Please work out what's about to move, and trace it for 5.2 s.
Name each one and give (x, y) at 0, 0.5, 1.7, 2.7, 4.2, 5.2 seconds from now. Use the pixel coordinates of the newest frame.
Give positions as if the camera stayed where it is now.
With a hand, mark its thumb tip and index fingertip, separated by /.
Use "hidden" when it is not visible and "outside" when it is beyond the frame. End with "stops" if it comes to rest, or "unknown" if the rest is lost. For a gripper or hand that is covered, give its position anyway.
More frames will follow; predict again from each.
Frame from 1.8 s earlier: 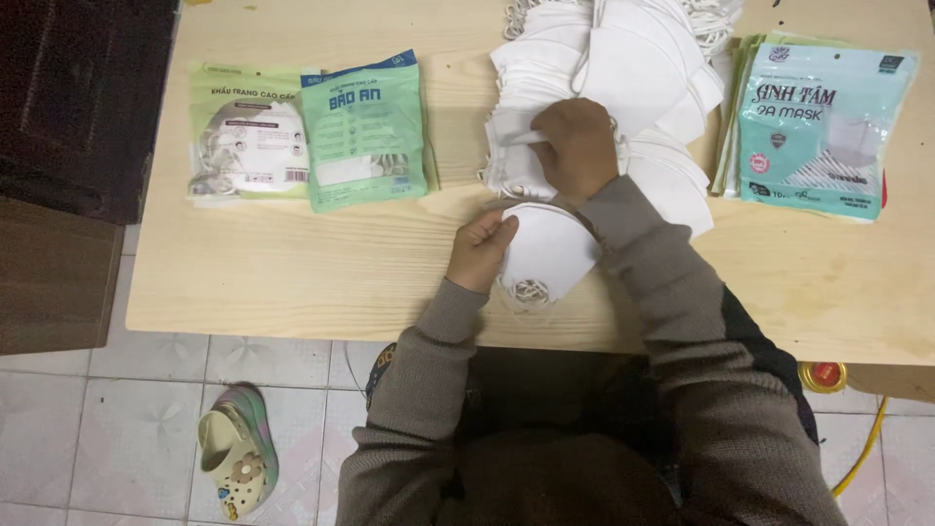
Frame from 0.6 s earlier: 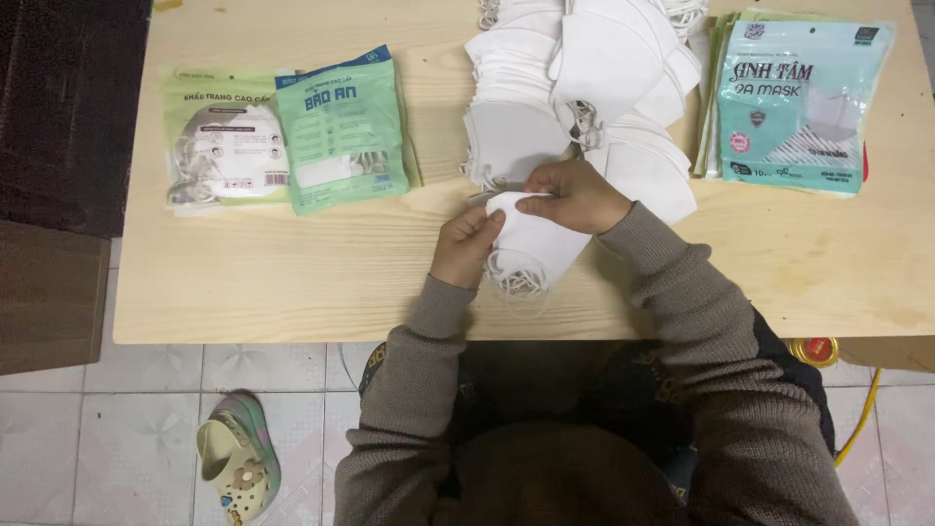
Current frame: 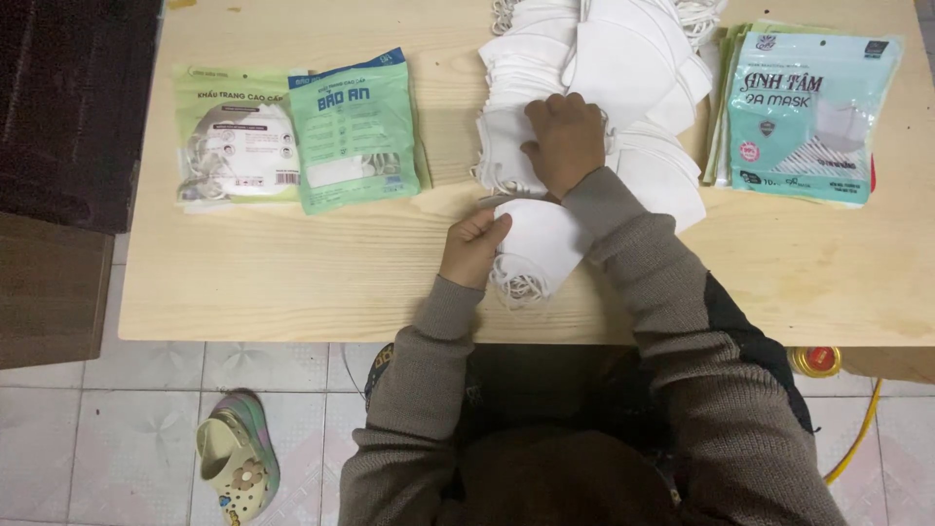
white face mask: (514, 143) (553, 164) (541, 241) hidden hidden hidden
white face mask: hidden hidden (521, 141) (540, 141) (545, 232) (547, 238)
right hand: (523, 148)/(535, 117) (565, 149)/(581, 134) (545, 178)/(545, 168) (580, 118)/(586, 117) (561, 203)/(563, 194) (560, 213)/(561, 203)

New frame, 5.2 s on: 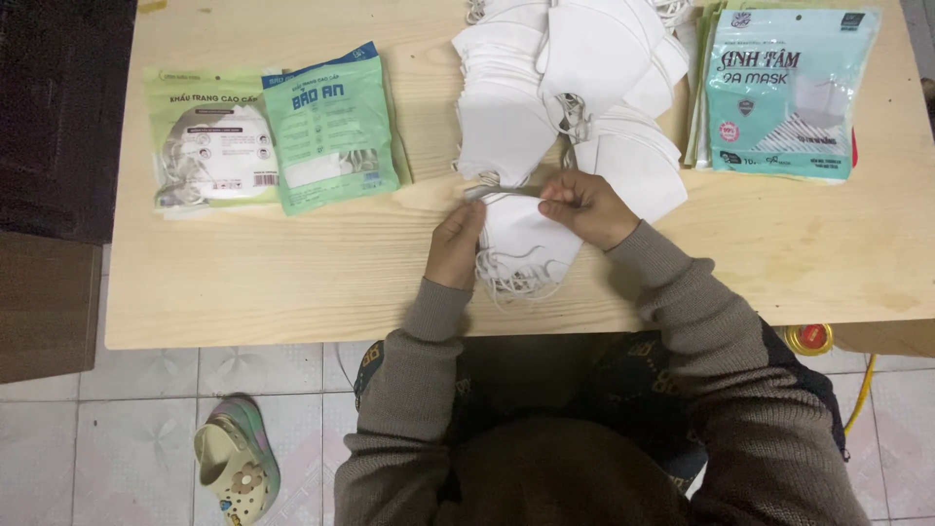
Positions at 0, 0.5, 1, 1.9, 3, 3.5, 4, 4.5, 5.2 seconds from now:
white face mask: hidden (498, 135) (497, 138) (544, 224) (529, 244) hidden hidden hidden hidden
white face mask: hidden hidden hidden hidden (495, 136) (521, 151) (538, 235) (534, 239) hidden
left hand: (478, 202)/(491, 201) (494, 219)/(493, 207) (496, 225)/(476, 188) (483, 194)/(507, 207) (497, 222)/(503, 224) (491, 219)/(501, 222) (483, 215)/(498, 221) (490, 218)/(497, 219) (492, 216)/(496, 214)
right hand: (541, 207)/(541, 196) (519, 146)/(522, 114) (522, 130)/(525, 118) (566, 198)/(560, 183) (514, 147)/(518, 106) (534, 143)/(549, 128) (550, 220)/(551, 212) (531, 165)/(536, 151) (512, 137)/(517, 128)

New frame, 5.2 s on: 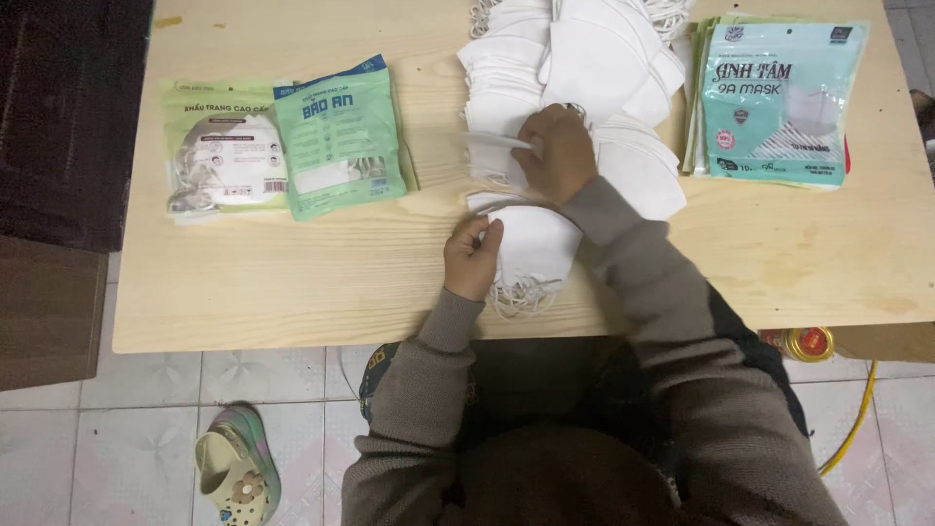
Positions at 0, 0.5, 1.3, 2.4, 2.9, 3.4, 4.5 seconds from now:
stack of white face masks: (532, 253) (533, 249) (520, 245) (528, 146) (537, 151) stops
small stack of white face masks: hidden hidden (413, 190) (474, 217) (512, 233) (515, 236) (508, 230)
white face mask: (500, 153) (544, 225) (413, 184) hidden hidden hidden hidden
white face mask: hidden hidden hidden hidden (536, 155) (524, 221) (509, 225)
left hand: (494, 222)/(497, 220) (479, 214)/(486, 204) (357, 198)/(368, 187) (430, 205)/(434, 199) (473, 214)/(485, 206) (465, 208)/(475, 195) (470, 214)/(478, 203)
right hand: (513, 145)/(518, 137) (558, 202)/(557, 196) (516, 245)/(522, 204) (538, 159)/(543, 121) (568, 145)/(569, 134) (551, 200)/(550, 186) (557, 162)/(565, 149)

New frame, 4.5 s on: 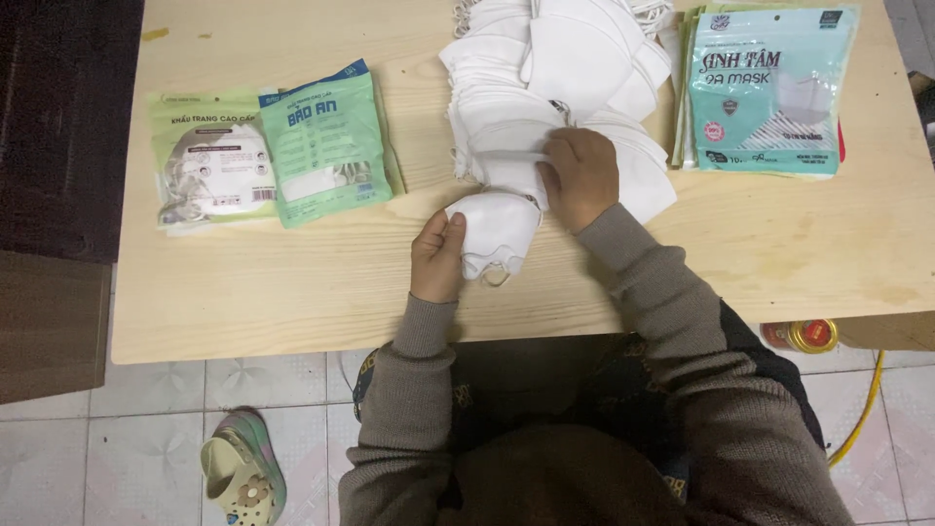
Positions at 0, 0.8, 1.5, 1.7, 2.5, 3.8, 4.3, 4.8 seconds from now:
white face mask: (511, 152) (505, 227) (505, 230) hidden hidden hidden hidden hidden
white face mask: hidden hidden (518, 156) (518, 156) (513, 223) (505, 229) hidden hidden
white face mask: hidden hidden hidden hidden hidden (515, 160) (517, 161) (532, 145)
right hand: (539, 162)/(546, 149) (517, 215)/(523, 204) (548, 159)/(560, 125) (552, 165)/(559, 126) (544, 199)/(546, 192) (553, 165)/(559, 138) (556, 165)/(564, 151) (579, 133)/(586, 123)

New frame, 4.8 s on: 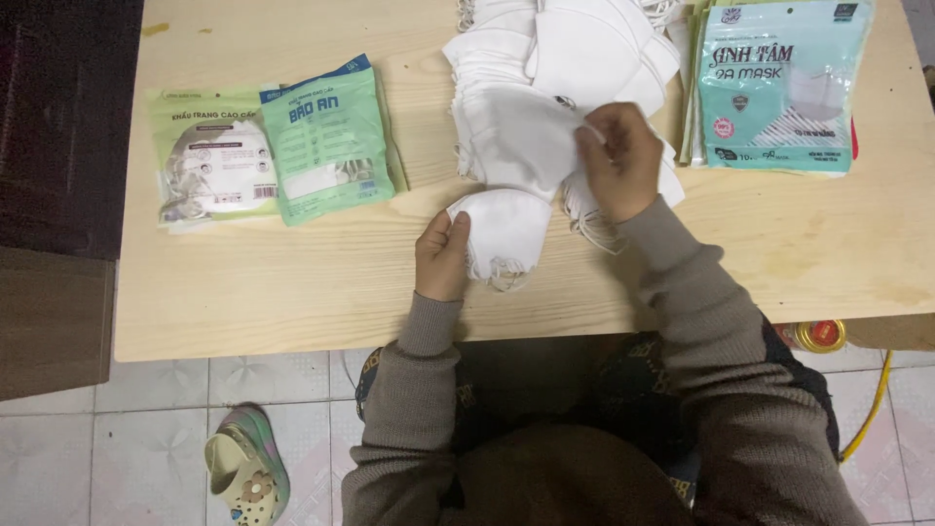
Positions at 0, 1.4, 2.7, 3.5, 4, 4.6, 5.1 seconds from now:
white face mask: (535, 140) (504, 228) hidden hidden hidden hidden hidden
white face mask: hidden (515, 164) (510, 226) hidden hidden hidden hidden
white face mask: hidden hidden (513, 158) (514, 163) (521, 197) (503, 221) hidden
left hand: (459, 215)/(465, 204) (466, 217)/(446, 186) (458, 221)/(463, 218) (459, 220)/(466, 218) (449, 218)/(463, 216) (450, 209)/(465, 208) (454, 208)/(467, 207)
right hand: (582, 128)/(590, 118) (549, 168)/(560, 142) (548, 160)/(557, 124) (548, 163)/(556, 151) (547, 166)/(555, 158) (524, 179)/(528, 177) (547, 159)/(555, 127)

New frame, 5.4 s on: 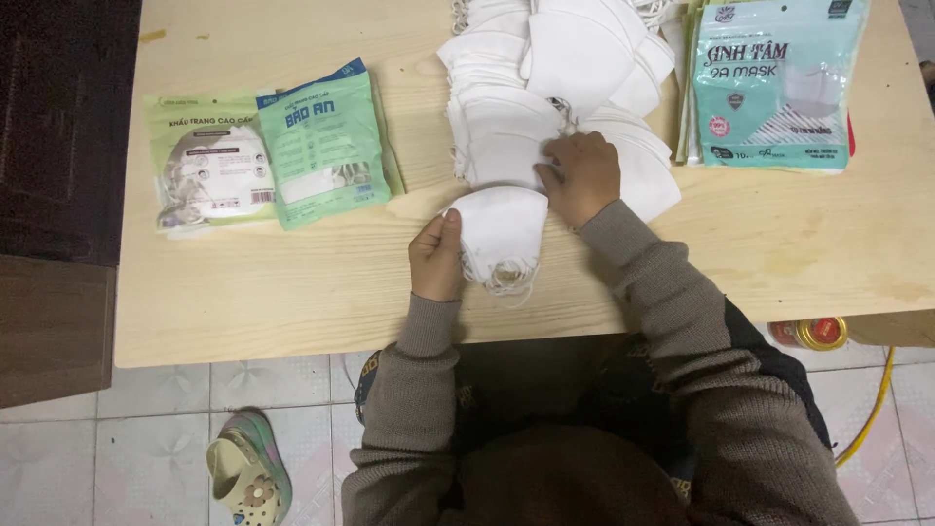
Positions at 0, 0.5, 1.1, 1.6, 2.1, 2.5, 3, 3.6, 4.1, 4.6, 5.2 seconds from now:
white face mask: (508, 156) (514, 158) (510, 220) (501, 223) hidden hidden hidden hidden hidden hidden hidden
white face mask: hidden hidden hidden (507, 158) (513, 152) (523, 200) (514, 230) (508, 228) hidden hidden hidden
white face mask: hidden hidden hidden hidden hidden hidden hidden (511, 146) (510, 147) (516, 141) (513, 220)
right hand: (540, 164)/(548, 153) (546, 145)/(550, 137) (532, 188)/(531, 185) (537, 172)/(542, 146) (556, 148)/(556, 142) (556, 166)/(553, 158) (535, 195)/(530, 189) (545, 165)/(557, 135) (542, 166)/(551, 144) (565, 128)/(573, 126) (540, 188)/(544, 184)

